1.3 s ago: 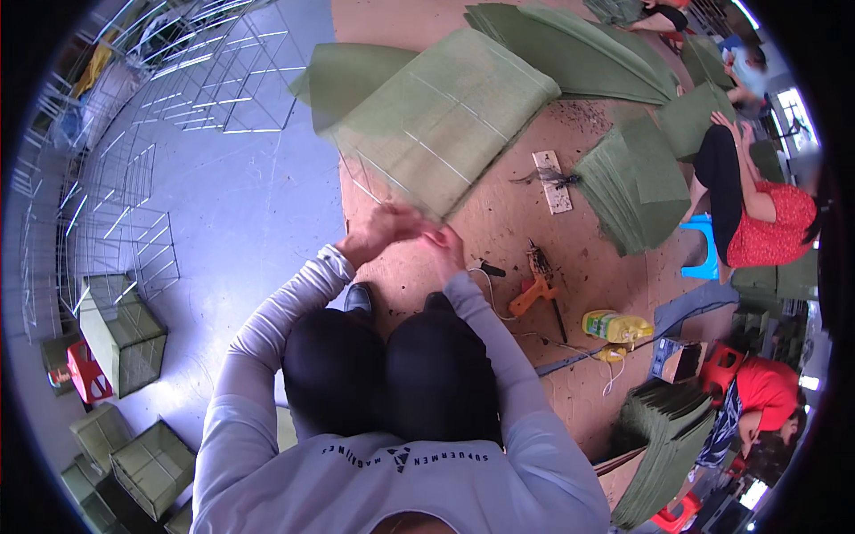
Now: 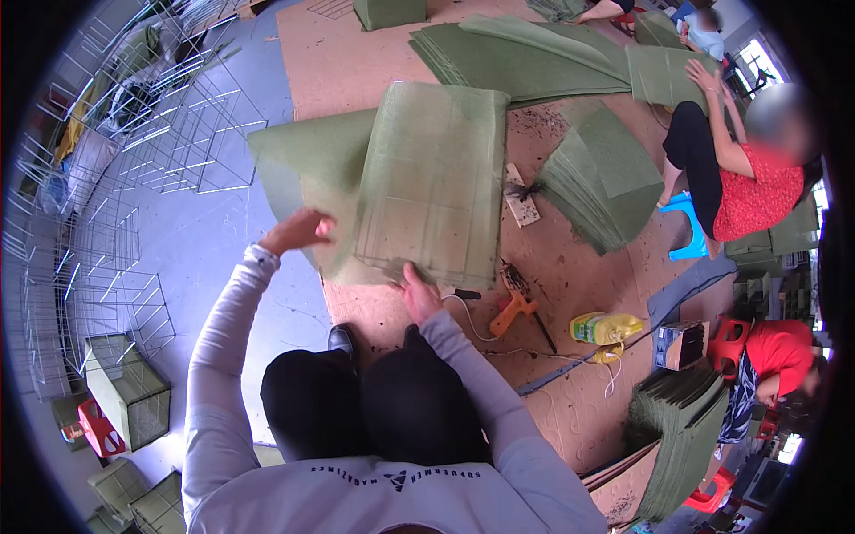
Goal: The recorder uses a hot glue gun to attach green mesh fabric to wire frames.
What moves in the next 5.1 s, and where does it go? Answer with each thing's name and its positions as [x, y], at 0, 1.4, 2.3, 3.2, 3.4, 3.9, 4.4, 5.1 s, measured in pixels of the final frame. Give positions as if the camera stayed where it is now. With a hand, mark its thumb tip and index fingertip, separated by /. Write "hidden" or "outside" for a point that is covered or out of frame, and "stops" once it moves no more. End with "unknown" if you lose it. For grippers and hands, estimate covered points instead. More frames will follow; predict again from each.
wire frame with green mesh cover: [421, 183] [384, 243] [378, 254] [376, 232] [374, 231] [371, 228] [384, 210] [368, 212]
left hand: [331, 245]/[334, 225] [273, 240]/[281, 242] [258, 261]/[256, 267] [257, 242]/[257, 241] [259, 236]/[259, 235] [262, 185]/[262, 182] [282, 183]/[279, 185] [269, 187]/[270, 190]
right hand: [409, 265]/[401, 260] [495, 304]/[501, 284] [490, 247]/[497, 227] [475, 277]/[478, 270] [475, 276]/[478, 268] [492, 202]/[494, 195] [491, 224]/[503, 226] [482, 235]/[483, 233]

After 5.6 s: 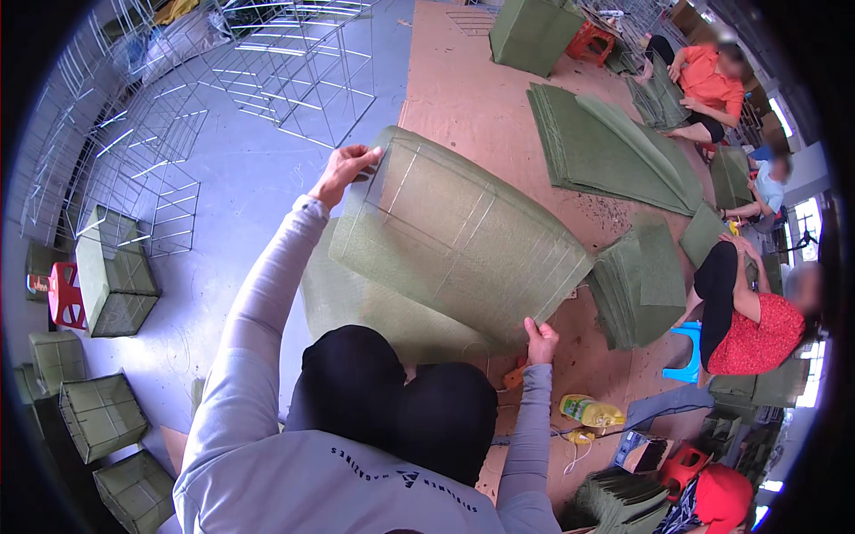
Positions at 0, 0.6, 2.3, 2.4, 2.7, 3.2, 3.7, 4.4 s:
wire frame with green mesh cover: [452, 240] [456, 232] [463, 216] [464, 215] [466, 219] [457, 228] [457, 235] [460, 227]
left hand: [382, 153]/[378, 163] [380, 175]/[378, 177] [372, 194]/[374, 193] [372, 193]/[373, 192] [372, 178]/[373, 176] [363, 160]/[364, 159] [358, 195]/[351, 193] [372, 162]/[369, 161]
right hand: [527, 319]/[532, 335] [548, 285]/[549, 289] [527, 282]/[529, 295] [527, 282]/[529, 296] [542, 273]/[543, 286] [552, 255]/[557, 264] [545, 274]/[552, 268] [536, 271]/[546, 261]

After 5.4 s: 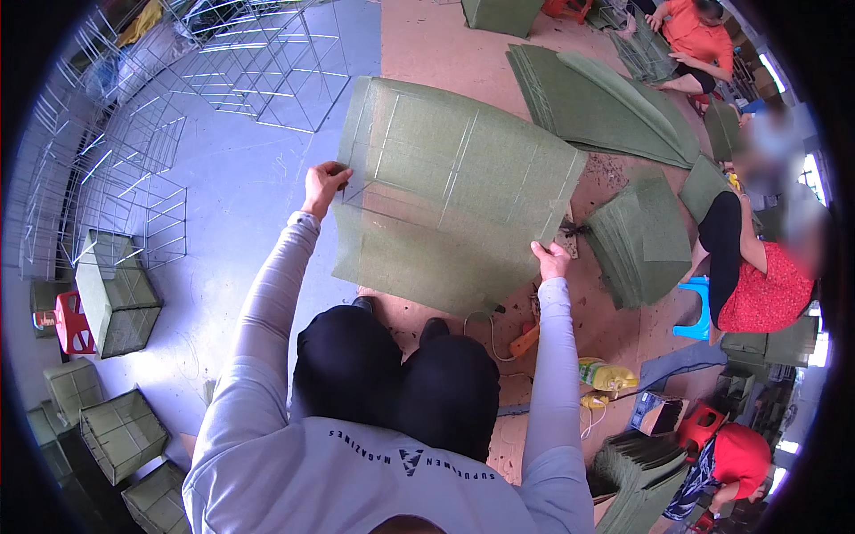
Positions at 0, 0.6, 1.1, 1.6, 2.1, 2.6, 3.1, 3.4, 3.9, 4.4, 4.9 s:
wire frame with green mesh cover: [450, 190] [458, 179] [457, 165] [464, 152] [461, 174] [448, 201] stops
left hand: [352, 172]/[349, 173] [357, 157]/[353, 159] [365, 142]/[361, 142] [370, 151]/[368, 148] [364, 112]/[363, 110] [348, 181]/[345, 171] [336, 221]/[331, 213] [333, 230]/[331, 235] [329, 236]/[330, 239] [329, 238]/[324, 233] [326, 240]/[320, 229]
right hand: [533, 244]/[537, 240] [529, 248]/[536, 245] [530, 229]/[539, 231] [535, 212]/[542, 212] [569, 191]/[573, 188] [546, 241]/[554, 239] [549, 254]/[556, 259] [550, 258]/[549, 267] [544, 265]/[546, 268] stops

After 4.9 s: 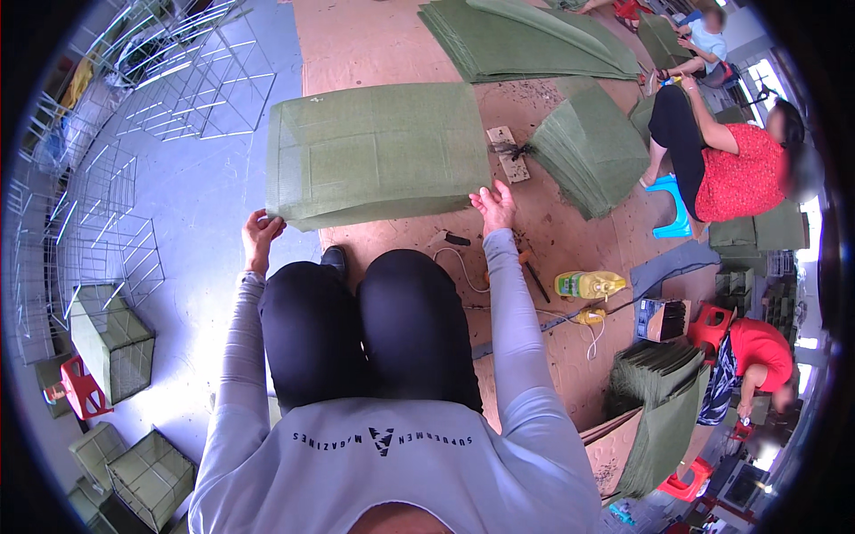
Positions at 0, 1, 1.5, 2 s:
left hand: [278, 217]/[271, 210] [276, 215]/[273, 209] [264, 216]/[249, 204] [410, 209]/[431, 174]

